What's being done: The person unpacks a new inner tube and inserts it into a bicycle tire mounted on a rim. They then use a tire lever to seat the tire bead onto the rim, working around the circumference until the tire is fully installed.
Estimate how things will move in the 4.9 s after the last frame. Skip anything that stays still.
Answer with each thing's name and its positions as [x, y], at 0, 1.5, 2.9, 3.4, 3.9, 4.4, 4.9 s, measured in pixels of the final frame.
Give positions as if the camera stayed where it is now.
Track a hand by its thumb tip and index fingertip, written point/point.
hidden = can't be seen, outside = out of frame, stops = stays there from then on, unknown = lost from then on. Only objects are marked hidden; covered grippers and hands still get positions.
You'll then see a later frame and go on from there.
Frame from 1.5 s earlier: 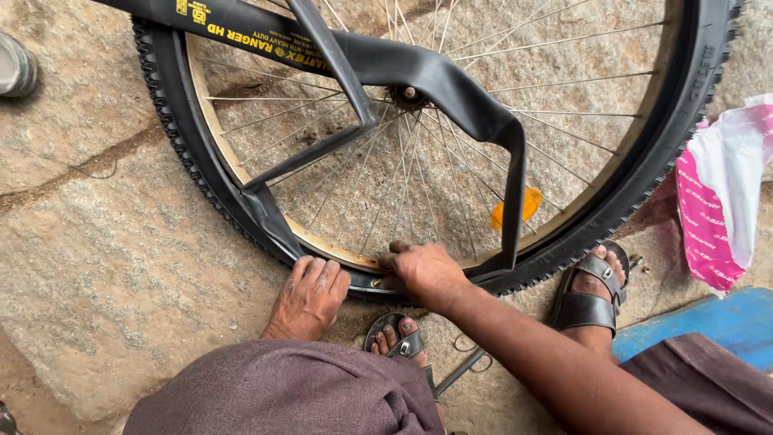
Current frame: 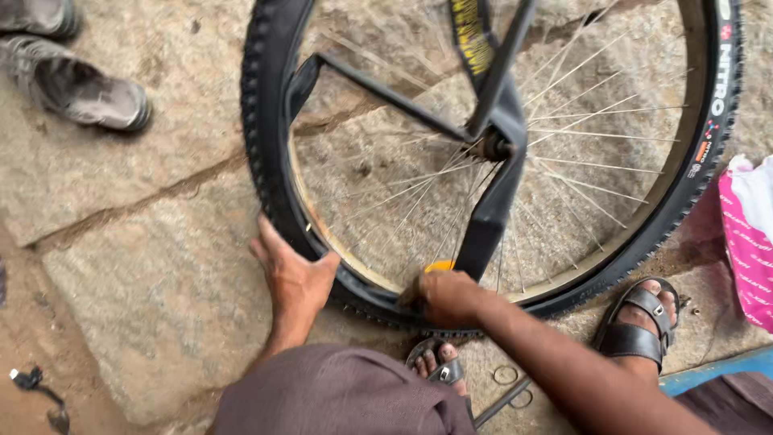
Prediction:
spoked bicycle wheel with black tire: [489, 135] [523, 135] [515, 139] [474, 115] [462, 111] [514, 118] [524, 123]
black inner tube with yellow lettering: [507, 121] [533, 118] [521, 127] [524, 111] [527, 87] [518, 86] [546, 102]
left hand: [331, 256]/[258, 217] [334, 188]/[267, 182] [308, 178]/[294, 171] [318, 135]/[250, 153] [319, 143]/[267, 149] [370, 164]/[321, 167] [405, 147]/[344, 106]
right hand: [419, 307]/[399, 308] [337, 53]/[336, 64] [360, 173]/[377, 166] [481, 161]/[492, 145] [697, 302]/[705, 297] [747, 208]/[748, 212] [416, 244]/[410, 234]

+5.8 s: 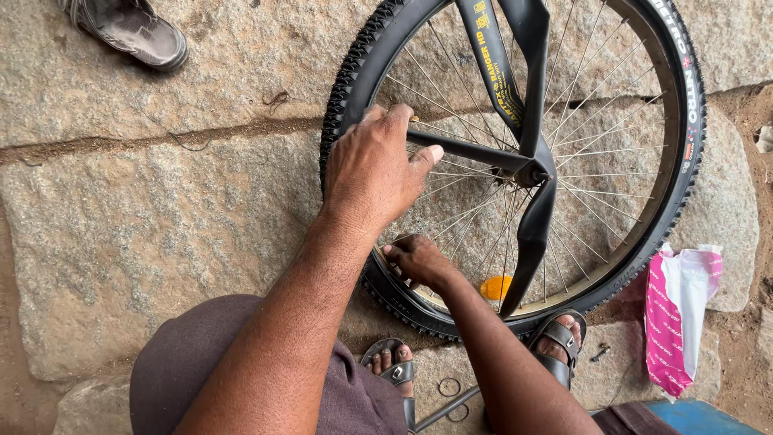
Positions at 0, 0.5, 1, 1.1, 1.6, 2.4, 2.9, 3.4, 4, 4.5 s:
spoked bicycle wheel with black tire: [519, 163] [519, 162] [520, 164] [520, 165] [519, 165] [518, 165] [518, 165] [520, 165] [517, 166] [503, 153]
left hand: [438, 157]/[399, 111] [437, 154]/[400, 111] [440, 155]/[403, 113] [440, 153]/[403, 110] [444, 155]/[409, 111] [445, 154]/[412, 112] [445, 157]/[411, 112] [446, 158]/[410, 114] [432, 216]/[415, 182] [384, 272]/[386, 272]
right hand: [388, 248]/[389, 252] [388, 247]/[388, 248] [391, 246]/[392, 249] [388, 247]/[383, 250] [388, 247]/[389, 243] [388, 248]/[397, 245] [386, 253]/[391, 245] [386, 250]/[392, 247] [390, 263]/[400, 255] [411, 315]/[401, 286]

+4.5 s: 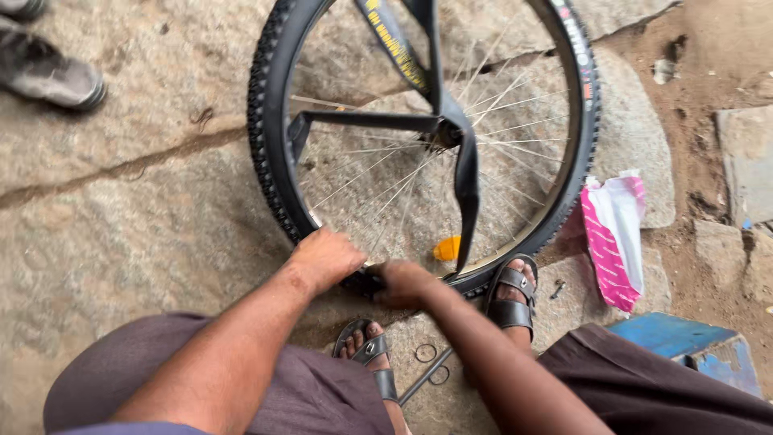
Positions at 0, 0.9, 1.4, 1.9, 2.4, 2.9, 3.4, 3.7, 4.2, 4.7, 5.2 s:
spoked bicycle wheel with black tire: [431, 127] [432, 125] [441, 130] [445, 132] [445, 132] [443, 134] [452, 137] [451, 138] [441, 138] stops
black inner tube with yellow lettering: [447, 115] [458, 99] [456, 102] [469, 101] [456, 103] [476, 102] [533, 135] [541, 145] [525, 159] [587, 219] [592, 227]
left hand: [346, 262]/[350, 262] [306, 261]/[330, 237] [347, 292]/[356, 241] [345, 280]/[354, 251] [316, 247]/[324, 249] [362, 240]/[364, 220] [341, 262]/[375, 233] [339, 255]/[371, 239] [311, 210]/[337, 190] [347, 293]/[385, 213] [365, 294]/[391, 242]
right hand: [381, 296]/[367, 272] [432, 195]/[406, 162] [417, 284]/[428, 246] [444, 315]/[443, 280] [395, 307]/[392, 284] [447, 196]/[416, 174] [415, 312]/[424, 261] [419, 304]/[419, 261] [529, 160]/[545, 136] [622, 171]/[653, 156] [428, 303]/[449, 240]

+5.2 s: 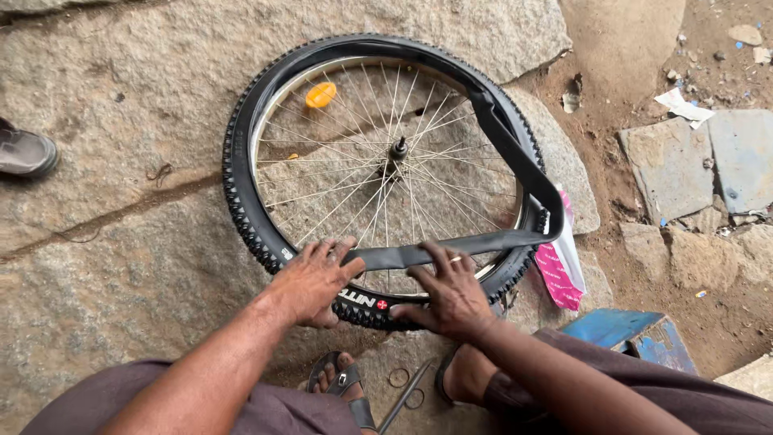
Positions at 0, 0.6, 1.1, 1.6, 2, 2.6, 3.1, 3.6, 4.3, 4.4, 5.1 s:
spoked bicycle wheel with black tire: [389, 174] [390, 173] [389, 171] [392, 172] [387, 169] [389, 171] [387, 165] [395, 175] [349, 144] [348, 147] [359, 152]
black inner tube with yellow lettering: [525, 236] [525, 237] [533, 204] [498, 230] [472, 228] [488, 240] [488, 266] [501, 271] hidden hidden hidden
left hand: [333, 326]/[354, 272] [328, 313]/[347, 276] [322, 304]/[345, 295] [351, 339]/[376, 271] [347, 324]/[377, 283] [274, 281]/[292, 264] [340, 304]/[377, 274] [297, 295]/[318, 285] [217, 205]/[251, 171] [232, 225]/[270, 190] [285, 272]/[307, 255]
right hand: [393, 325]/[406, 263] [392, 322]/[402, 266] [394, 339]/[385, 303] [456, 279]/[435, 266] [438, 330]/[418, 305] [390, 335]/[388, 296] [437, 329]/[420, 290] [451, 349]/[409, 293] [328, 292]/[328, 230] [313, 299]/[316, 233] [386, 297]/[357, 275]

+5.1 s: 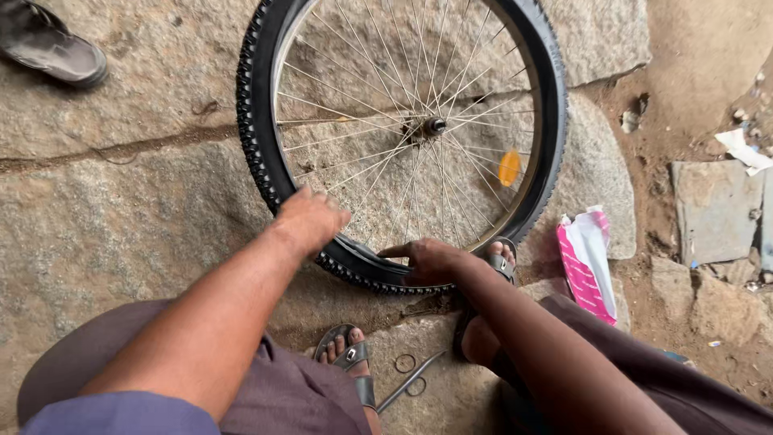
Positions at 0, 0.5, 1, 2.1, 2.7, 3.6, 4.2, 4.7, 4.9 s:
spoked bicycle wheel with black tire: [408, 128] [408, 138] [424, 131] [417, 126] [421, 124] [428, 126] stops
left hand: [310, 236]/[334, 223] [324, 267]/[330, 267] [329, 275]/[336, 267] [389, 277]/[387, 276] [292, 225]/[327, 220] [270, 141]/[227, 62] [281, 173]/[214, 110] [271, 128]/[223, 126] [288, 132]/[231, 133]
right hand: [406, 281]/[380, 253] [395, 302]/[360, 279] [402, 295]/[378, 271] [422, 283]/[413, 280] [391, 267]/[351, 242] [311, 222]/[307, 230] [265, 81]/[269, 60] [306, 66]/[286, 73] [295, 141]/[283, 141]

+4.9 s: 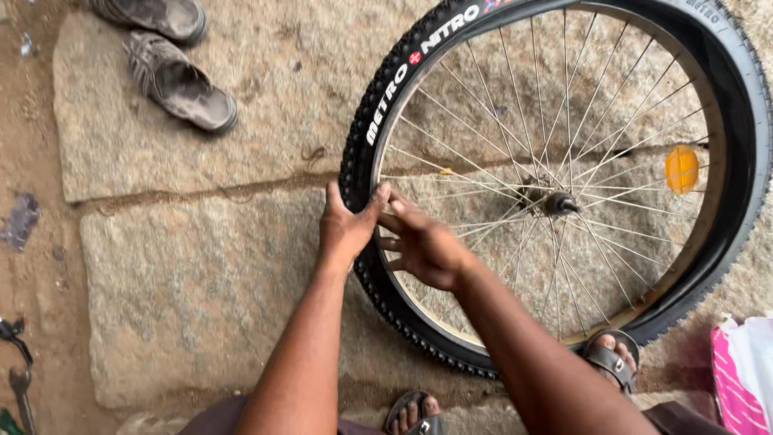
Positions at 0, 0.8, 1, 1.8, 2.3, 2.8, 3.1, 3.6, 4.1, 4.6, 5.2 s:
spoked bicycle wheel with black tire: [550, 191] [540, 187] stops
left hand: [388, 190]/[334, 177] [385, 208]/[335, 213] [386, 214]/[369, 233] [379, 182]/[371, 222] [380, 178]/[339, 183] [372, 217]/[386, 246] [374, 217]/[386, 243] [374, 206]/[384, 240] [392, 201]/[367, 206] [395, 220]/[335, 199] [431, 292]/[430, 253]
right hand: [394, 207]/[381, 192] [410, 307]/[406, 288] [431, 315]/[434, 296] [459, 341]/[467, 335] [411, 326]/[435, 291] [418, 310]/[427, 292] [433, 312]/[434, 298] [418, 300]/[420, 283] [396, 279]/[414, 260] [416, 339]/[440, 302] [455, 340]/[442, 306]

